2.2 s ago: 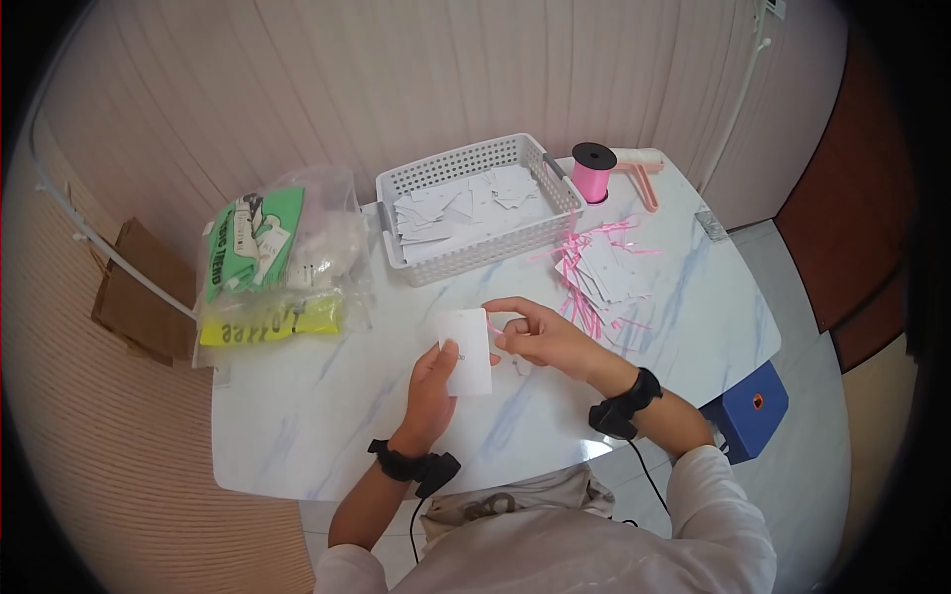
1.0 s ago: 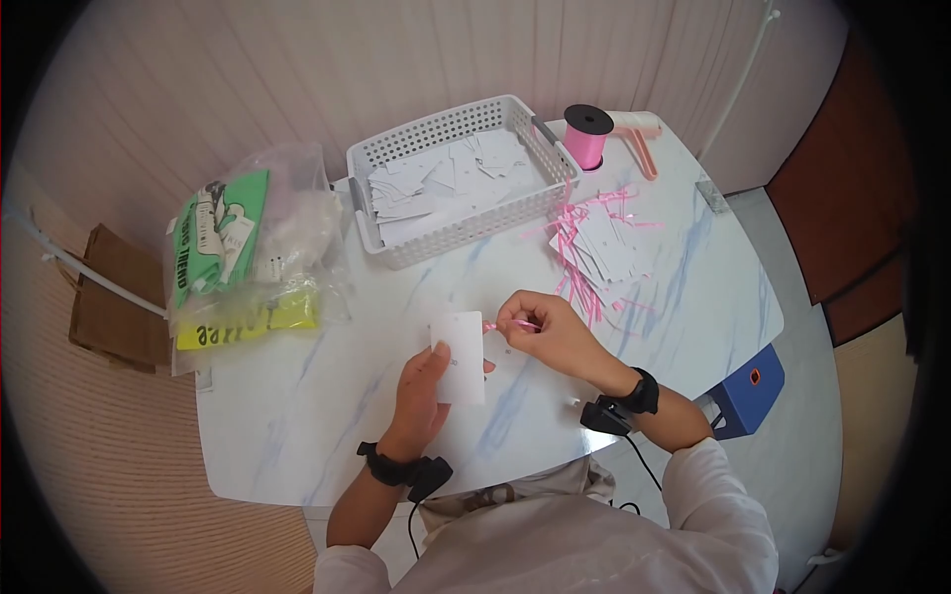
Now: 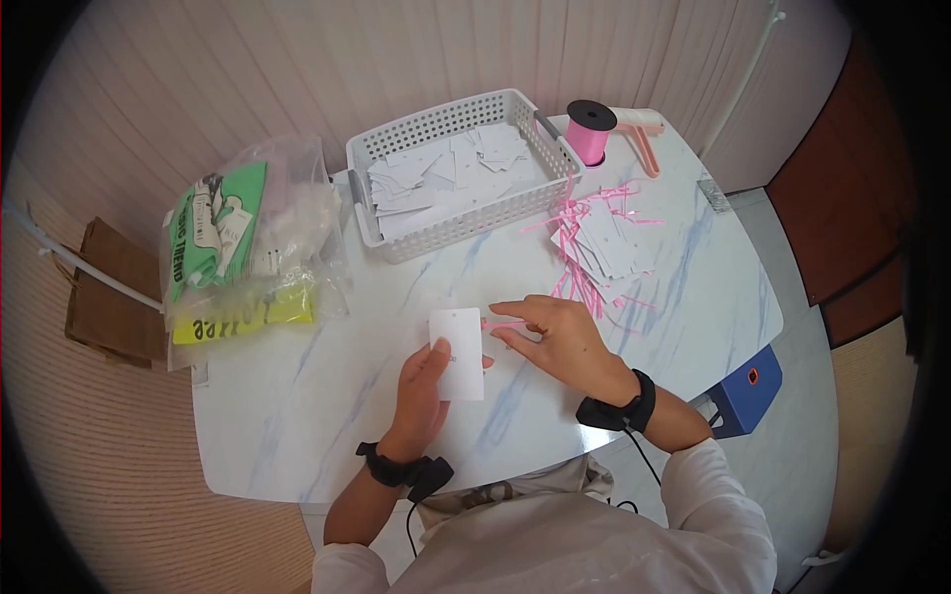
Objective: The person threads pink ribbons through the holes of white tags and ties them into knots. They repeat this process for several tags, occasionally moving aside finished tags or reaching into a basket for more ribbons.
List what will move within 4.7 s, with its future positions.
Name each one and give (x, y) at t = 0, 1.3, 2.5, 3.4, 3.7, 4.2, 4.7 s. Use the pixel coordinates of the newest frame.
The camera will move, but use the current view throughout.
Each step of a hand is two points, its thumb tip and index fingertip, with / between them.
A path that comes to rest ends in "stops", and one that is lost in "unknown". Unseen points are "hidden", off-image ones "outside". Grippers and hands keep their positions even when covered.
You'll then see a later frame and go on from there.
white tag stack: (458, 353) (476, 359) (459, 357) stops
left hand: (444, 339)/(472, 329) (467, 354)/(489, 358) (436, 337)/(475, 323) (435, 338)/(473, 330) (444, 342)/(480, 337) (437, 340)/(470, 325) (439, 340)/(479, 332)
right hand: (503, 331)/(497, 322) (500, 346)/(503, 337) (506, 335)/(511, 328) (497, 332)/(487, 301) (498, 338)/(491, 313) (506, 328)/(497, 316) (506, 328)/(486, 300)

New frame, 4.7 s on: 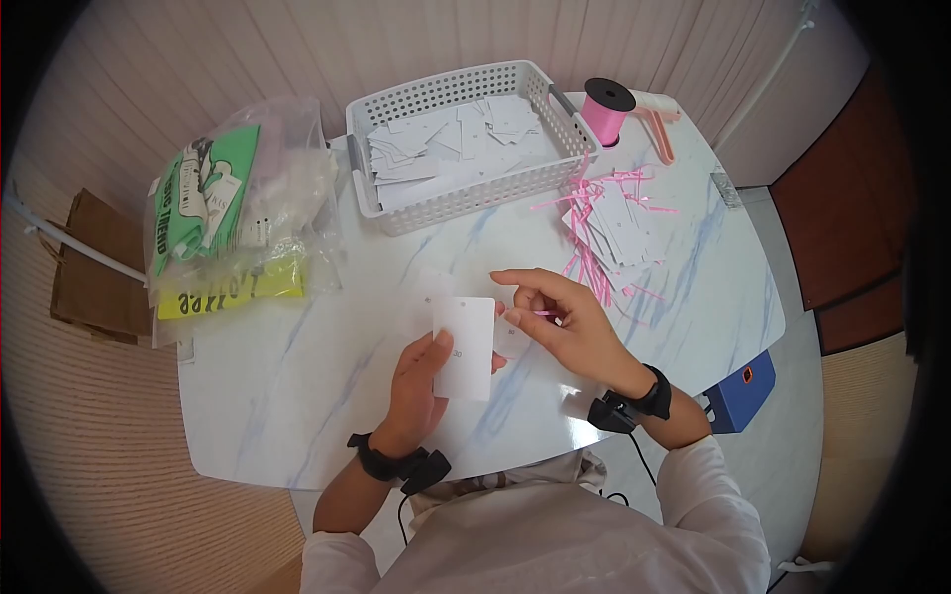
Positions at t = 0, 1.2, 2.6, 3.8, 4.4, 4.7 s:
pink ribbon piece: (528, 313) (513, 320) stops
left hand: (443, 326)/(485, 317) (456, 330)/(489, 330) (470, 342)/(494, 332) stops
right hand: (515, 315)/(496, 283) (508, 328)/(509, 317) (511, 326)/(509, 318) (501, 326)/(491, 303) (498, 325)/(500, 318) (498, 327)/(499, 315)

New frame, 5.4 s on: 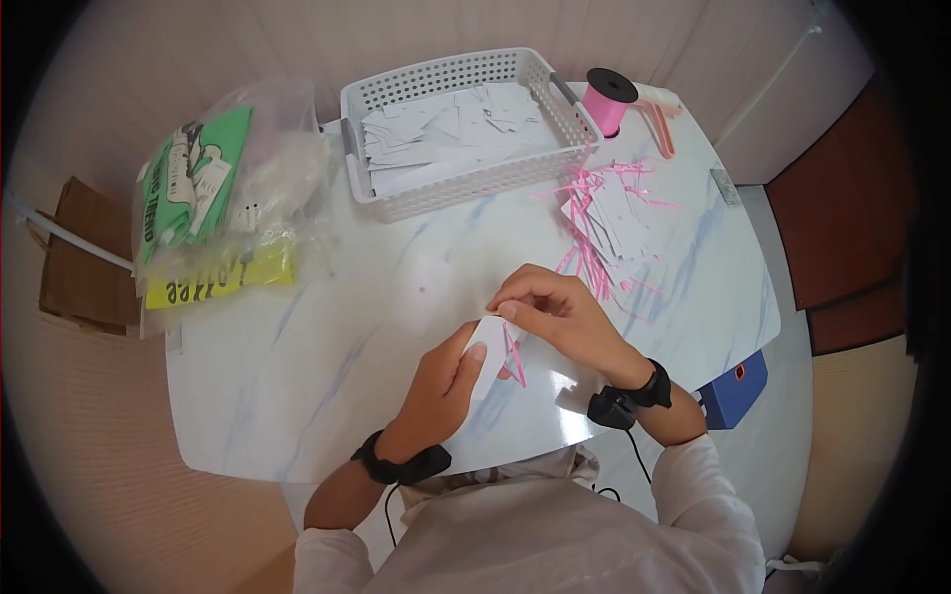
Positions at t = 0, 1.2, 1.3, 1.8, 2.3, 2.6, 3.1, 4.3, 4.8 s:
white tag stack: (489, 353) (473, 345) (469, 343) (472, 345) (468, 342) (480, 350) (474, 376) (500, 385) (501, 386)
pink ribbon piece: (513, 353) (484, 338) (482, 335) (479, 304) (469, 290) (470, 280) (463, 330) (462, 337) (480, 350)
left hand: (478, 344)/(497, 330) (463, 330)/(484, 306) (459, 327)/(480, 301) (460, 325)/(483, 302) (457, 323)/(476, 296) (472, 334)/(483, 303) (466, 332)/(473, 321) (434, 325)/(421, 293) (442, 333)/(436, 309)
right hand: (505, 309)/(498, 303) (535, 268)/(529, 235) (532, 286)/(523, 247) (520, 337)/(487, 340) (513, 331)/(506, 331) (506, 326)/(501, 323) (488, 344)/(486, 335) (487, 334)/(489, 333) (494, 334)/(497, 329)

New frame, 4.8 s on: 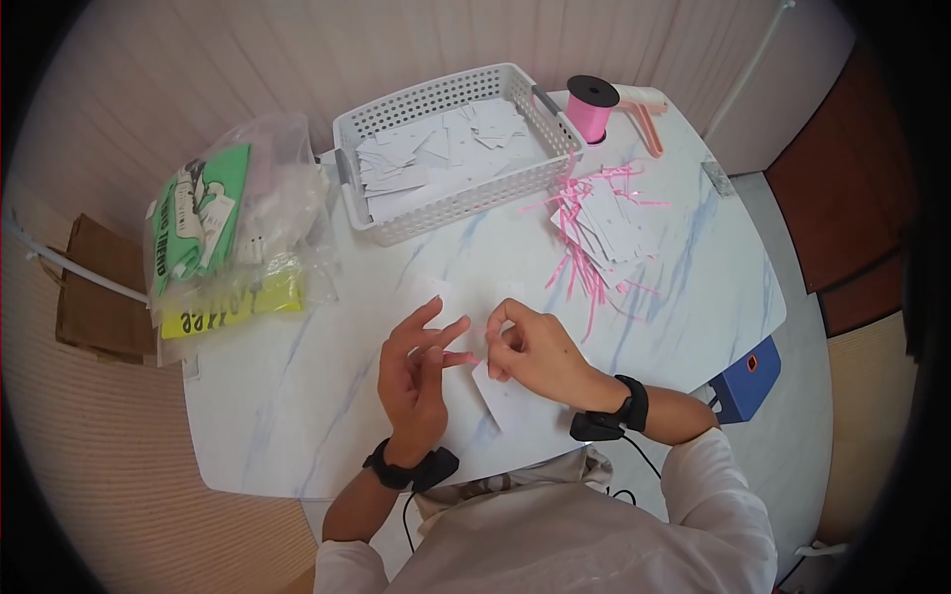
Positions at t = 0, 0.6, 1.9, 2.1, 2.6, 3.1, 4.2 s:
white tag stack: (498, 394) (485, 409) (488, 406) (493, 413) (484, 412) (483, 421) (456, 375)
pink ribbon piece: (475, 361) (470, 367) (454, 333) (449, 343) (449, 363) (457, 382) (482, 343)
left hand: (437, 347)/(429, 325) (422, 347)/(442, 342) (454, 339)/(468, 328) (439, 330)/(454, 321) (416, 335)/(417, 297) (432, 349)/(430, 302) (482, 365)/(465, 371)
right hand: (489, 345)/(493, 340) (468, 379)/(468, 371) (475, 358)/(466, 358) (470, 366)/(461, 371) (465, 362)/(467, 365) (462, 385)/(460, 378) (485, 330)/(480, 333)

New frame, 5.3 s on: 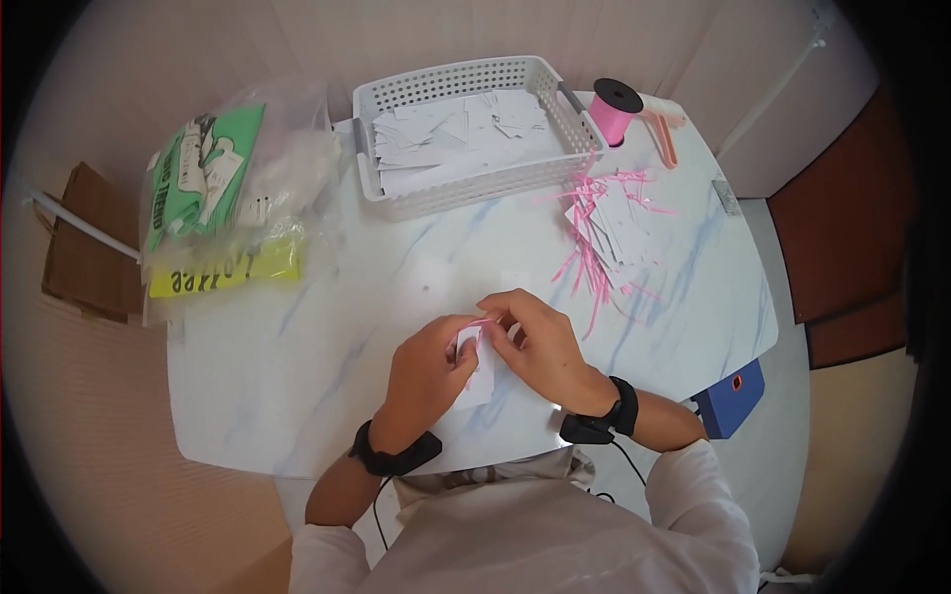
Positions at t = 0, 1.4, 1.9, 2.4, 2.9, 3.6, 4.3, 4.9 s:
white tag stack: (475, 368) (490, 369) (489, 367) (507, 369) (503, 293) (615, 221) stops
pink ribbon piece: (481, 322) (486, 335) (483, 334) (482, 330) (477, 286) (586, 197) stops
left hand: (470, 342)/(474, 317) (468, 333)/(470, 327) (455, 323)/(456, 319) (450, 314)/(456, 310) (405, 286)/(418, 278) (433, 317)/(404, 289) (436, 330)/(416, 289) (456, 293)/(463, 276)
right hand: (491, 329)/(485, 311) (491, 331)/(485, 324) (487, 352)/(482, 348) (484, 361)/(477, 354) (518, 290)/(512, 262) (514, 316)/(520, 269) (518, 301)/(511, 268) (518, 274)/(504, 254)

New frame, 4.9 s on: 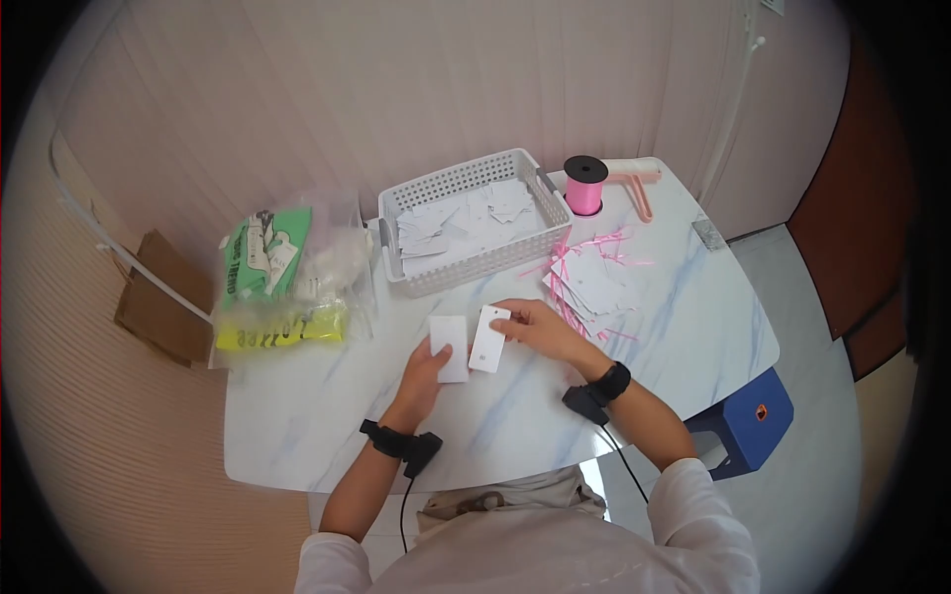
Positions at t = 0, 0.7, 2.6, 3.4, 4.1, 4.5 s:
wide white tag: (449, 347) (489, 368) (489, 370) (489, 371) (488, 369) (473, 357)
left hand: (452, 345)/(461, 334) (477, 354)/(487, 341) unknown
right hand: (496, 327)/(488, 314) (489, 332)/(491, 340) (491, 334)/(487, 338) (491, 333)/(487, 337) (486, 334)/(482, 334) (471, 235)/(473, 232)

